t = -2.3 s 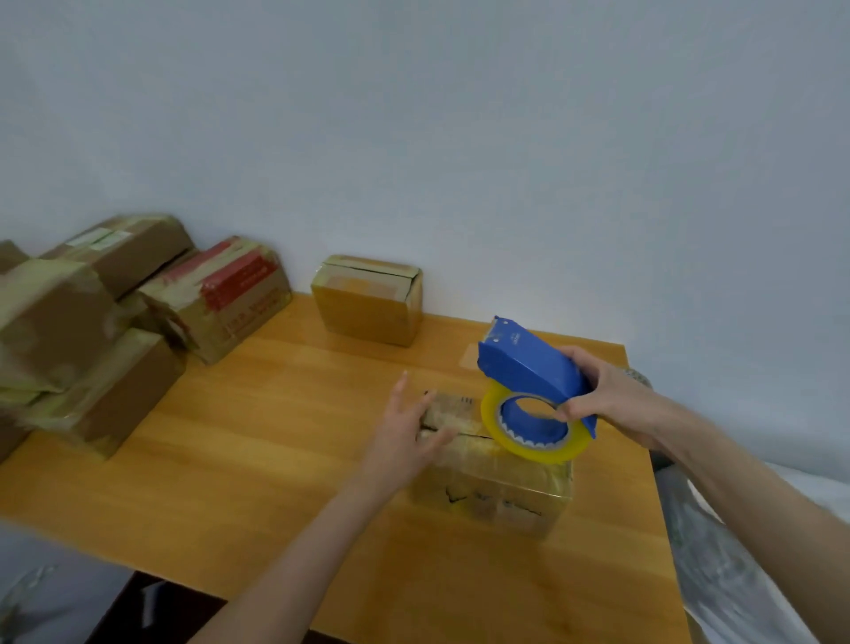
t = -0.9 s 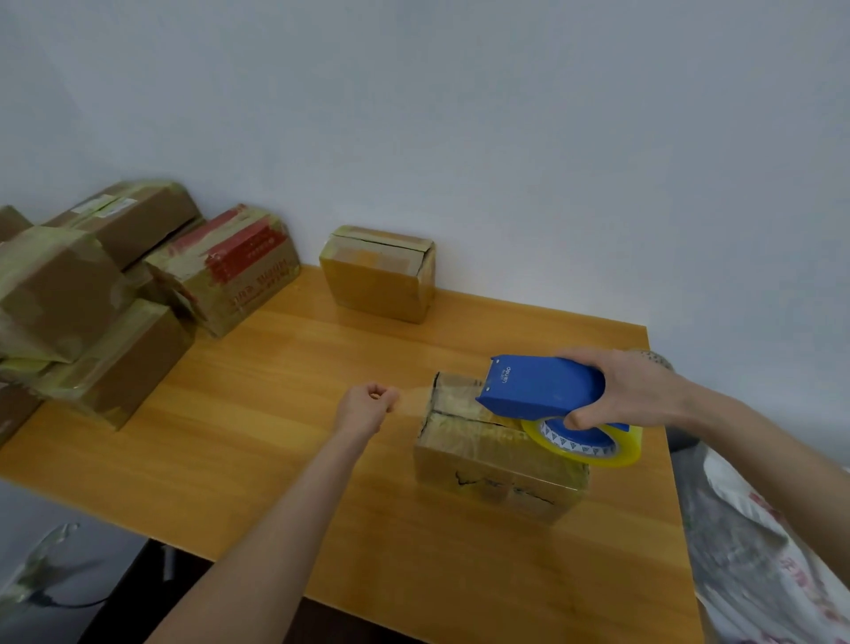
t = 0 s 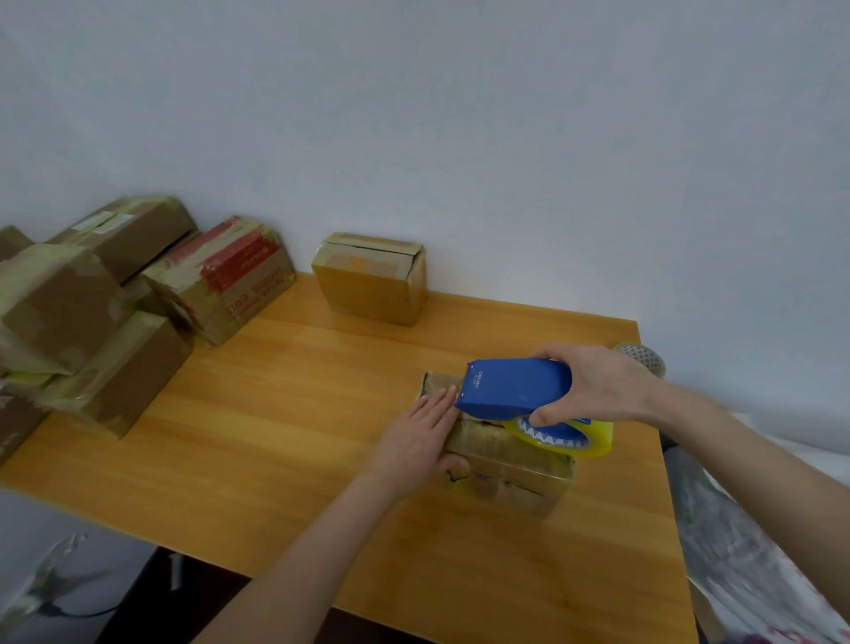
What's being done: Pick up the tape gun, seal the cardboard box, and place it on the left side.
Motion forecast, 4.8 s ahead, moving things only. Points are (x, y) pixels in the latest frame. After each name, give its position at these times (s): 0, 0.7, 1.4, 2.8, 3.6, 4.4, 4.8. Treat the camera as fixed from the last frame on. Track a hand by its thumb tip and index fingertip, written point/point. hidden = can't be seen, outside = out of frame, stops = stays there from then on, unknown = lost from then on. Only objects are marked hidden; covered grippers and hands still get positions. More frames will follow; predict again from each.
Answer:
blue tape gun with yellow tape roll: (534, 402) (574, 422) (557, 416) (578, 428) (605, 455) (605, 452) (617, 466)
small worn cardboard box with black markings: (497, 454) (495, 454) (481, 449) (471, 441) (467, 439) (460, 431) (466, 435)
left hand: (472, 459)/(463, 389) (467, 454)/(462, 391) (481, 445)/(470, 393) (481, 446)/(482, 400) (497, 453)/(493, 400) (498, 437)/(503, 399) (513, 454)/(513, 408)
right hand: (524, 417)/(524, 364) (565, 422)/(556, 391) (538, 419)/(543, 372) (566, 439)/(569, 384) (600, 469)/(580, 408) (609, 472)/(585, 422) (619, 487)/(595, 433)

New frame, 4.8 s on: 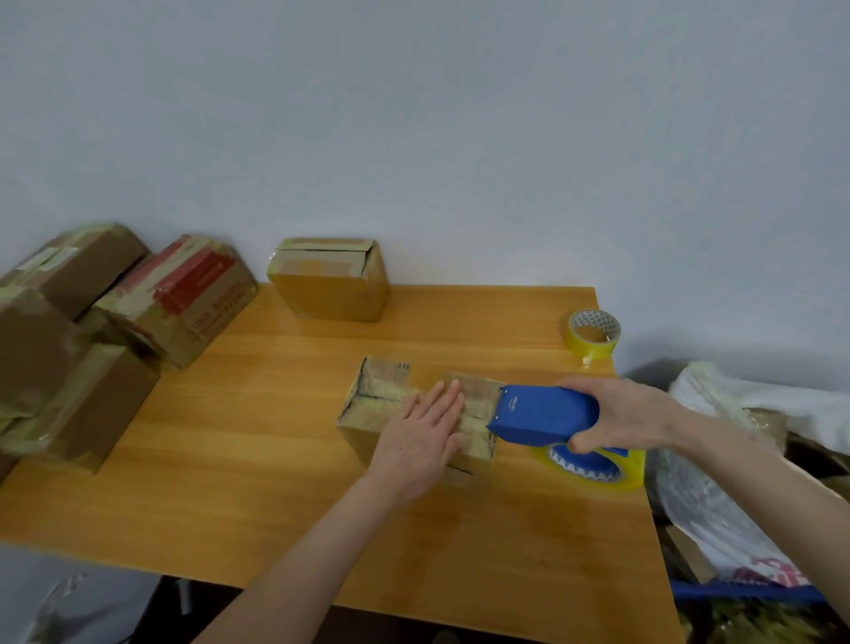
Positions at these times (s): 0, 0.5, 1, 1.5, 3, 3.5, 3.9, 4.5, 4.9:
blue tape gun with yellow tape roll: (566, 428) (563, 429) (597, 455) (561, 445) (582, 362) (559, 372) (545, 381) (592, 416) (610, 427)
small worn cardboard box with black markings: (420, 420) (416, 422) (421, 421) (421, 421) (478, 384) stops
left hand: (468, 431)/(467, 387) (474, 431)/(476, 391) (471, 436)/(475, 393) (485, 438)/(486, 396) (479, 320)/(492, 346) (488, 333)/(501, 346) (480, 359)/(476, 366) (393, 391)/(392, 398) (410, 400)/(407, 409)
right hand: (568, 447)/(545, 400) (561, 454)/(547, 396) (605, 482)/(578, 420) (563, 467)/(540, 414) (610, 389)/(571, 322) (594, 403)/(552, 328) (572, 412)/(535, 331) (608, 441)/(571, 370) (621, 452)/(592, 386)

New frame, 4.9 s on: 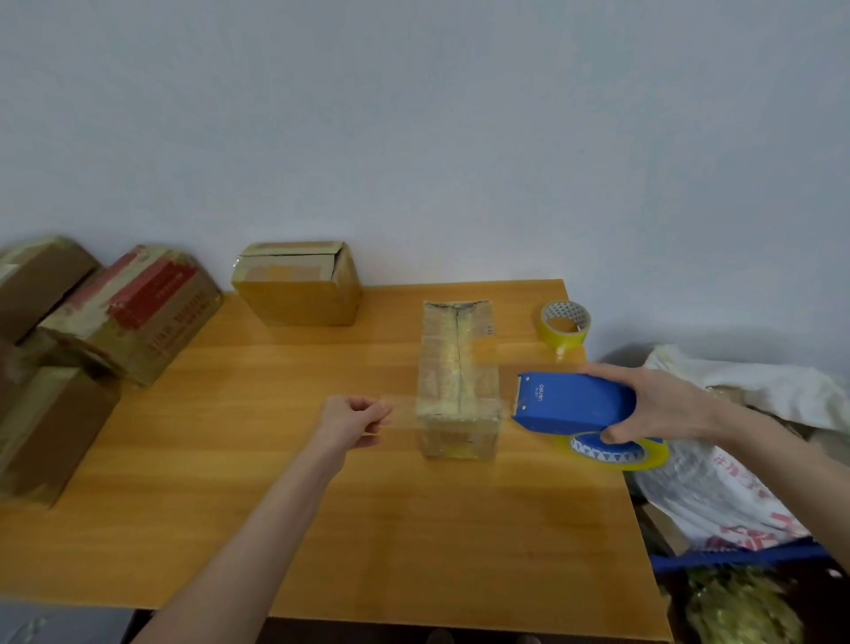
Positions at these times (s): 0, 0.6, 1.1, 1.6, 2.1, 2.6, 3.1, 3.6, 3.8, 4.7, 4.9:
blue tape gun with yellow tape roll: (588, 416) (576, 416) (587, 421) (640, 436) (579, 422) (589, 418) (534, 433) (527, 419) stops
small worn cardboard box with black markings: (458, 380) (458, 380) (454, 374) (456, 369) (452, 369) (451, 372) (442, 368) (445, 370) (443, 374) (446, 375) (446, 368)
left hand: (391, 403)/(388, 413) (397, 420)/(376, 391) (467, 427)/(463, 382) (468, 439)/(459, 388) (472, 440)/(461, 388) (470, 437)/(463, 387) (463, 428)/(444, 381) (435, 396)/(420, 392) (409, 394)/(408, 390) (423, 422)/(405, 410) (444, 414)/(409, 372)
right hand: (600, 439)/(568, 377) (579, 450)/(553, 391) (553, 448)/(537, 384) (594, 466)/(567, 402) (543, 448)/(520, 396) (549, 401)/(559, 388) (545, 413)/(550, 419) (450, 395)/(474, 402) (465, 393)/(469, 403) (467, 427)/(489, 379) (443, 414)/(469, 363)

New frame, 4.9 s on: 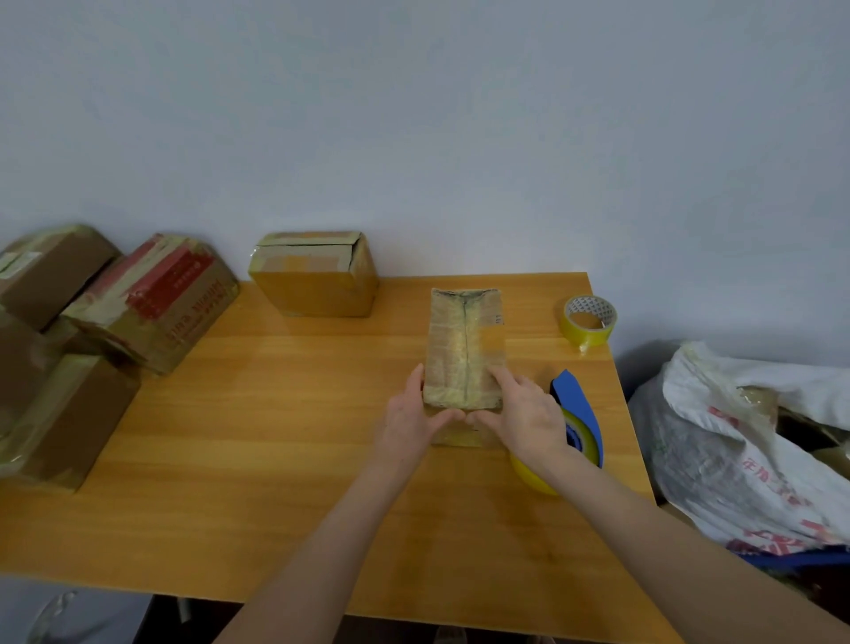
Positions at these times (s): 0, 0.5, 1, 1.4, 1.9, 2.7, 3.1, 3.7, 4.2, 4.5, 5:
blue tape gun with yellow tape roll: (575, 422) (575, 422) (575, 422) (575, 422) (562, 434) (626, 386) (630, 374) (543, 426) (602, 431) (584, 434) (580, 439)
small worn cardboard box with black markings: (466, 364) (452, 361) (430, 365) (416, 392) (464, 381) stops
left hand: (465, 411)/(429, 367) (444, 381)/(411, 353) (387, 390)/(413, 356) (408, 385)/(374, 376) (442, 381)/(415, 353) (446, 387)/(422, 361) (478, 320)/(486, 345) (432, 376)/(432, 389) (394, 408)/(392, 422) (402, 415)/(400, 433) (426, 407)/(429, 379)
right hand: (463, 411)/(490, 359) (460, 411)/(462, 371) (488, 356)/(494, 328) (446, 375)/(454, 358) (566, 439)/(594, 437) (607, 401)/(596, 364) (631, 392)/(583, 330) (554, 426)/(518, 359) (606, 444)/(577, 381) (588, 454)/(566, 396) (580, 461)/(560, 403)

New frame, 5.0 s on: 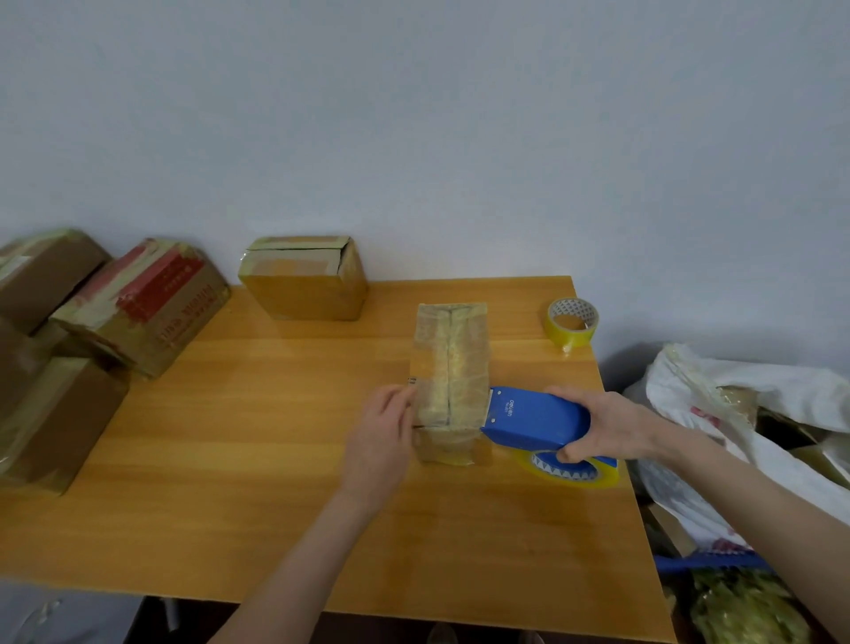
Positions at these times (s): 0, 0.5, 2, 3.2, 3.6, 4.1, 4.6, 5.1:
blue tape gun with yellow tape roll: (550, 430) (578, 441) (542, 415) (563, 408) stops
left hand: (407, 405)/(410, 378) (454, 448)/(464, 399) (426, 399)/(411, 362) (409, 412)/(393, 392) (406, 425)/(396, 410) (424, 434)/(406, 433) (430, 433)/(417, 386) (426, 401)/(413, 392)
right hand: (557, 455)/(537, 400) (593, 465)/(565, 404) (552, 388)/(550, 410) (476, 403)/(496, 385) (482, 411)/(503, 388) (466, 433)/(490, 387) (462, 426)/(477, 370) (462, 403)/(481, 393)

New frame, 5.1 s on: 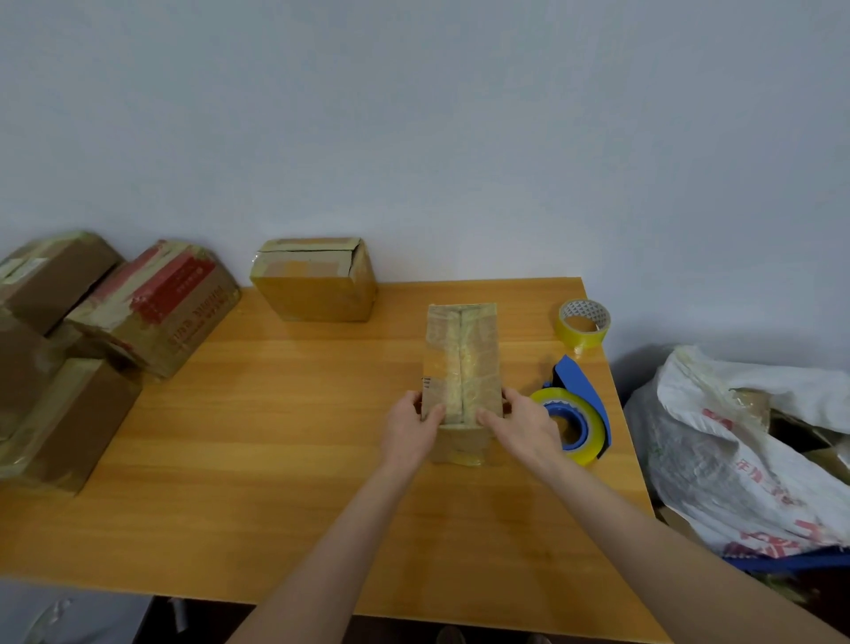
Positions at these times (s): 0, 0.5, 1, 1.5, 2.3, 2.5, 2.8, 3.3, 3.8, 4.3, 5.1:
small worn cardboard box with black markings: (462, 381) (469, 381) (418, 342) (258, 352) (136, 412) (121, 413) (102, 402) stops
small cardboard box with orange tape patch: (313, 279) (313, 279) (313, 279) (313, 279) (313, 279) (313, 279) (313, 279) (313, 271) (353, 315) (434, 414) (448, 413)
left hand: (442, 401)/(429, 392) (443, 396)/(415, 374) (382, 370)/(381, 340) (188, 369)/(185, 351) (56, 377)/(59, 361) (101, 364)/(102, 345) (186, 307)/(186, 287) (277, 264)/(255, 263) (300, 303)/(277, 303) (381, 413)/(348, 377) (436, 426)/(409, 388)
right hand: (478, 404)/(497, 393) (480, 394)/(519, 373) (420, 376)/(438, 338) (229, 384)/(264, 340) (69, 424)/(127, 396) (127, 379)/(172, 356) (251, 300)/(297, 283) (318, 271)/(349, 265) (377, 304)/(414, 292) (473, 410)/(513, 390) (575, 426)/(595, 431)

